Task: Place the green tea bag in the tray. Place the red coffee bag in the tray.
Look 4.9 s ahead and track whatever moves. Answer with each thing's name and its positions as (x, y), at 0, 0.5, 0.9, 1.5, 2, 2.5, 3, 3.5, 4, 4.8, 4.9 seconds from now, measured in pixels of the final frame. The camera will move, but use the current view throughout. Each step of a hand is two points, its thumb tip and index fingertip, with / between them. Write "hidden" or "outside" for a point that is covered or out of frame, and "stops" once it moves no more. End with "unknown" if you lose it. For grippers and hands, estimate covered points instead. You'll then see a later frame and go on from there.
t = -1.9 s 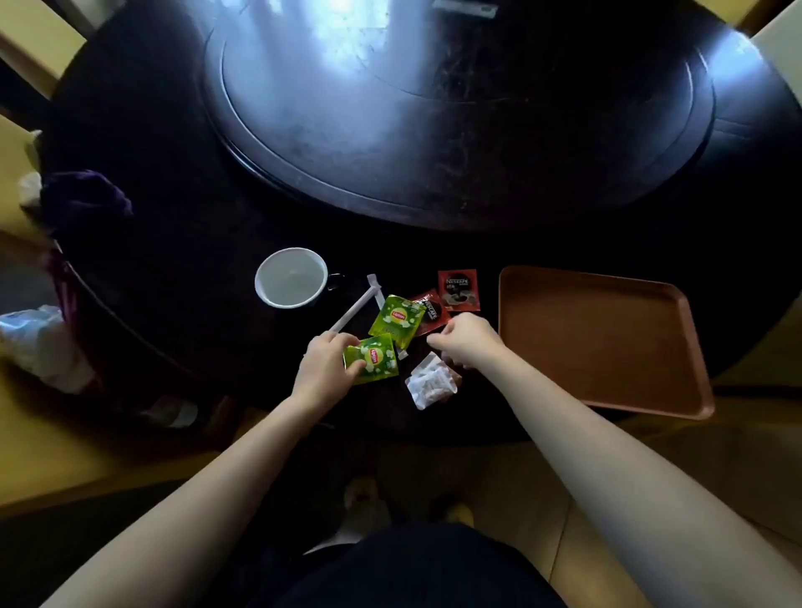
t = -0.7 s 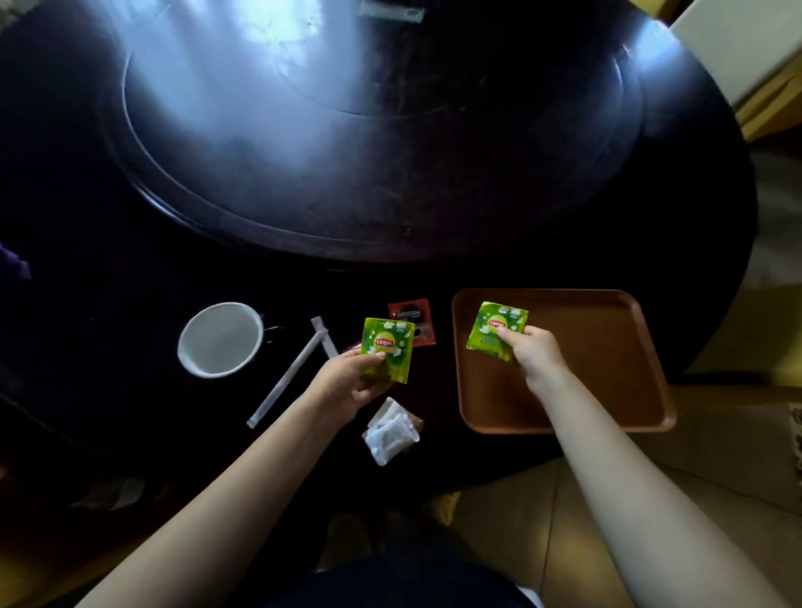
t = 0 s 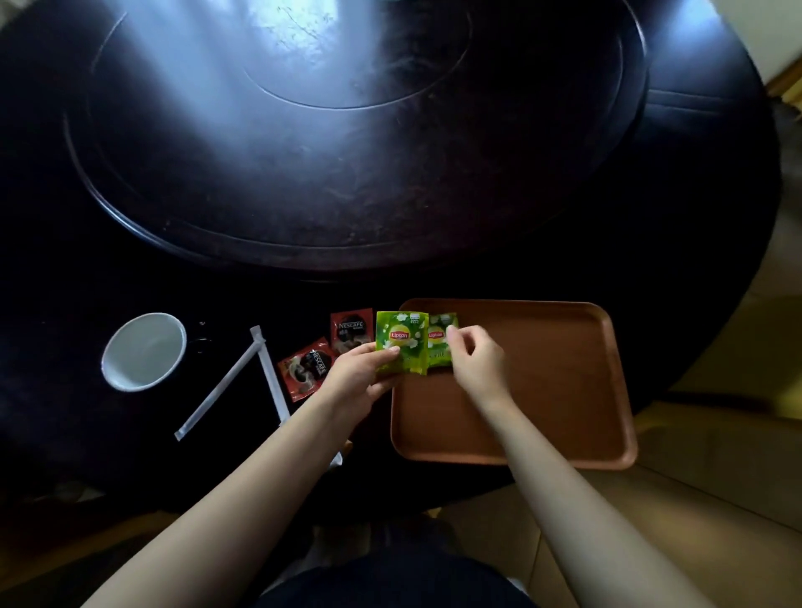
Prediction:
green Lipton tea bag: (401, 341) (471, 328) (492, 335) (483, 335) stops
red Nescafe coffee bag: (352, 330) (352, 330) (352, 330) (352, 330) (352, 330) (350, 335) (358, 321) (527, 323) (537, 337) (540, 333) (547, 333)
red Nescafe coffee bag: (307, 369) (307, 369) (307, 369) (307, 369) (307, 369) (320, 361) (304, 352) (384, 330) (425, 333) (585, 333) (600, 336)
left hand: (400, 351)/(401, 344) (439, 344)/(437, 340) (442, 354)/(441, 324) (443, 353)/(436, 326) (432, 350)/(432, 325) (315, 373)/(299, 333) (302, 346)/(299, 339) (377, 329)/(382, 321) (419, 332)/(423, 324) (532, 341)/(527, 324) (537, 343)/(539, 320)
right hand: (450, 330)/(451, 340) (485, 340)/(482, 336) (509, 341)/(512, 343) (479, 350)/(495, 326) (478, 334)/(493, 320) (351, 338)/(371, 303) (357, 326)/(362, 314) (531, 317)/(529, 311) (546, 328)/(560, 326) (599, 346)/(597, 345) (618, 346)/(617, 345)

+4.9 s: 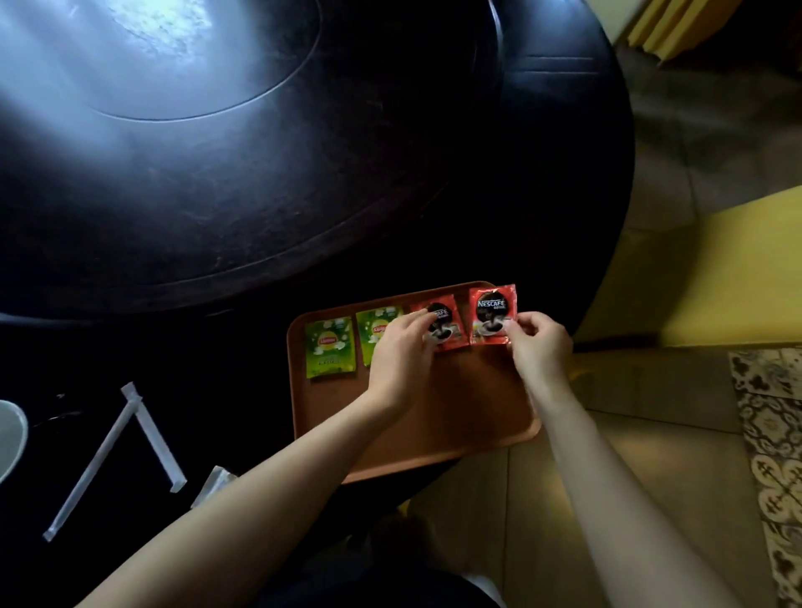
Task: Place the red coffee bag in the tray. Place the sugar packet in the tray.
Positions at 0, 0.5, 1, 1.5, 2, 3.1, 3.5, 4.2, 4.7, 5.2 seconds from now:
brown sugar packet: (213, 488) (213, 488) (213, 488) (213, 488) (213, 488) (213, 488) (199, 514) (261, 373) (275, 402) (282, 407)
brown sugar packet: hidden hidden hidden hidden hidden hidden hidden (254, 412) (273, 396) (285, 391)
white paper-wrapped straw: (92, 470) (92, 470) (92, 470) (92, 470) (113, 443) (167, 439) (148, 415) (221, 414) (255, 403) (266, 383)
white paper-wrapped straw: (154, 438) (154, 438) (154, 438) (154, 438) (154, 438) (142, 458) (117, 436) (204, 455) (238, 443) (243, 422)
left hand: (431, 336)/(431, 310) (438, 343)/(446, 318) (436, 340)/(441, 316) (344, 365)/(353, 353) (126, 459)/(129, 436) (150, 451)/(125, 448) (114, 455)/(122, 443) (233, 407)/(242, 406) (279, 399)/(279, 395) (294, 396)/(297, 387)
right hand: (508, 320)/(509, 318) (480, 332)/(493, 310) (473, 335)/(484, 312) (398, 364)/(398, 345) (214, 457)/(234, 437) (151, 507)/(171, 470) (214, 501)/(211, 479) (273, 375)/(271, 374) (303, 394)/(297, 372) (305, 386)/(298, 379)

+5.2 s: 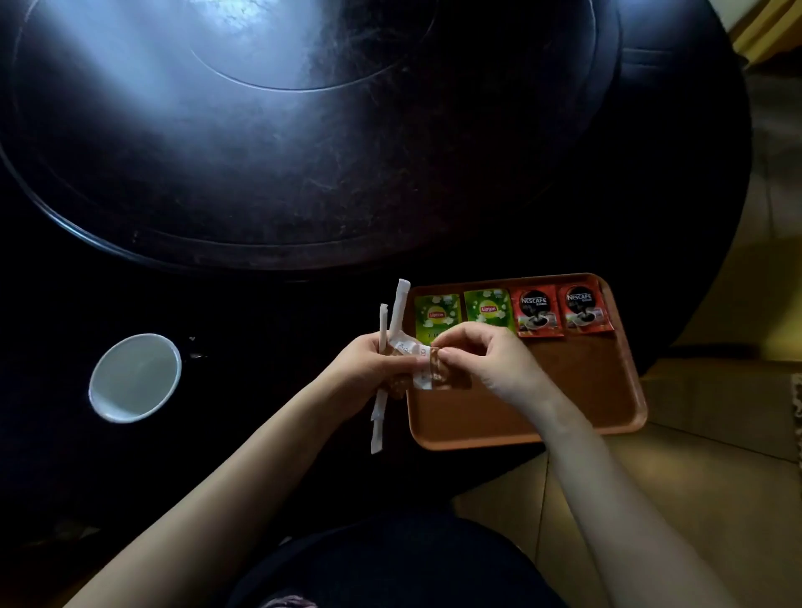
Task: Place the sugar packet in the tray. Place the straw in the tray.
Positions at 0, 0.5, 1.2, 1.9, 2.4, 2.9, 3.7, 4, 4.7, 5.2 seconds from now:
brown sugar packet: (430, 369) (444, 394) (466, 396) stops
brown sugar packet: (402, 357) (376, 363) (448, 367) (505, 387) (521, 393) (569, 408) stops
white paper-wrapped straw: (391, 347) (357, 358) (425, 369) (439, 385) (472, 378) (564, 332) (580, 376) (573, 368) (631, 373) (631, 373)
white paper-wrapped straw: (381, 380) (360, 393) (417, 398) (424, 413) (457, 408) (508, 373) (491, 400) (504, 396) (531, 388) (555, 376)
left hand: (432, 361)/(429, 353) (380, 354)/(385, 350) (445, 360)/(458, 355) (437, 378)/(453, 375) (455, 349)/(477, 350) (501, 322)/(526, 314) (499, 348)/(517, 350) (500, 331)/(528, 347) (516, 325)/(545, 333) (515, 357)/(513, 352)
right hand: (440, 353)/(434, 346) (456, 389)/(463, 393) (447, 368)/(448, 366) (508, 379)/(516, 379) (508, 368)/(511, 380) (573, 363)/(563, 352) (611, 361)/(604, 358) (594, 347)/(596, 349) (554, 389)/(549, 387) (604, 380)/(594, 376)

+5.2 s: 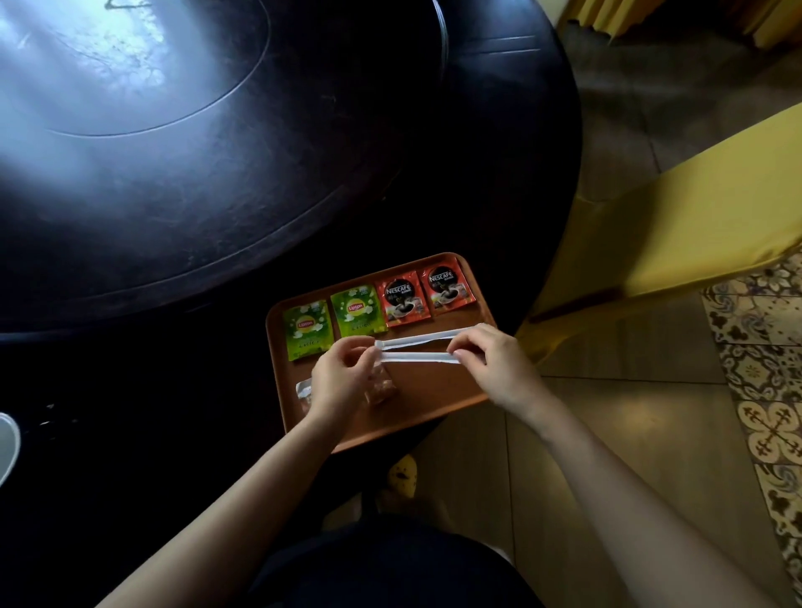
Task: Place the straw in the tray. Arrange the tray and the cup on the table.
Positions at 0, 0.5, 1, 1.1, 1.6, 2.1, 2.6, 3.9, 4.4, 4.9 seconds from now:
white paper-wrapped straw: (424, 338) (424, 338) (420, 350) (421, 349) (183, 231) stops
white paper-wrapped straw: (416, 357) (428, 373) (427, 375) (427, 375) (437, 373) (168, 252) stops
brown plastic tray: (387, 350) (387, 350) (387, 350) (387, 350) (387, 350) (387, 350) (391, 352) (113, 246) (112, 232) (108, 232)
left hand: (374, 348)/(375, 343) (379, 388)/(375, 352) (376, 390)/(376, 355) (382, 391)/(380, 361) (404, 378)/(400, 370) (338, 374)/(330, 358) (278, 381)/(270, 372) (7, 279)/(4, 262) outside/(11, 240) outside
right hand: (458, 350)/(449, 349) (461, 358)/(456, 357) (441, 339)/(435, 337) (442, 339)/(437, 337) (466, 366)/(461, 362) (483, 335)/(483, 322) (494, 329)/(494, 314) (237, 223)/(242, 219) (227, 213)/(233, 211) (129, 269)/(131, 259)

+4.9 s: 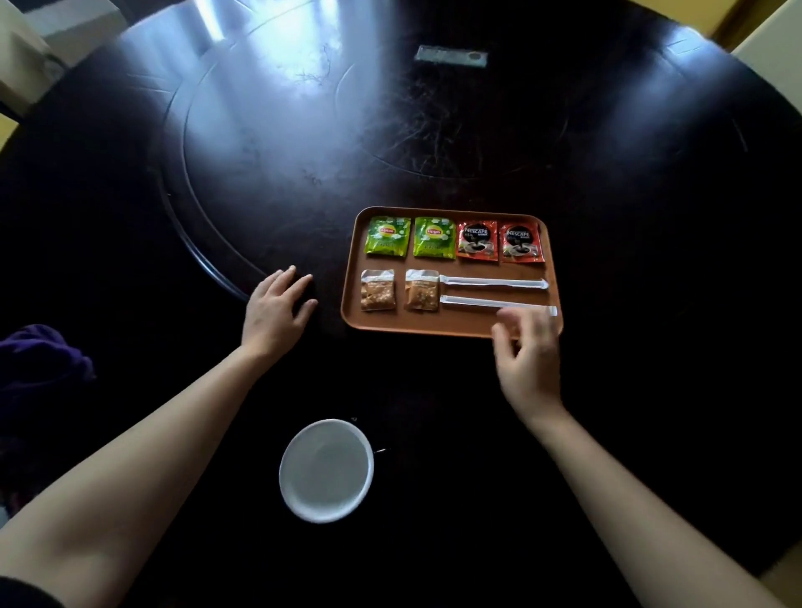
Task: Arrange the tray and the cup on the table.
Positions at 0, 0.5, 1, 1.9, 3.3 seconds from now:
black cup with white interior: (326, 470) (328, 469) (324, 396) (299, 235) (294, 235)
left hand: (311, 299)/(305, 272) (288, 316)/(276, 282) (289, 318)/(268, 273) (285, 274)/(258, 236) (260, 298)/(235, 269)
right hand: (498, 324)/(501, 315) (372, 456)/(373, 459) (373, 393)/(383, 407) (334, 240)/(340, 241) (392, 264)/(393, 250)

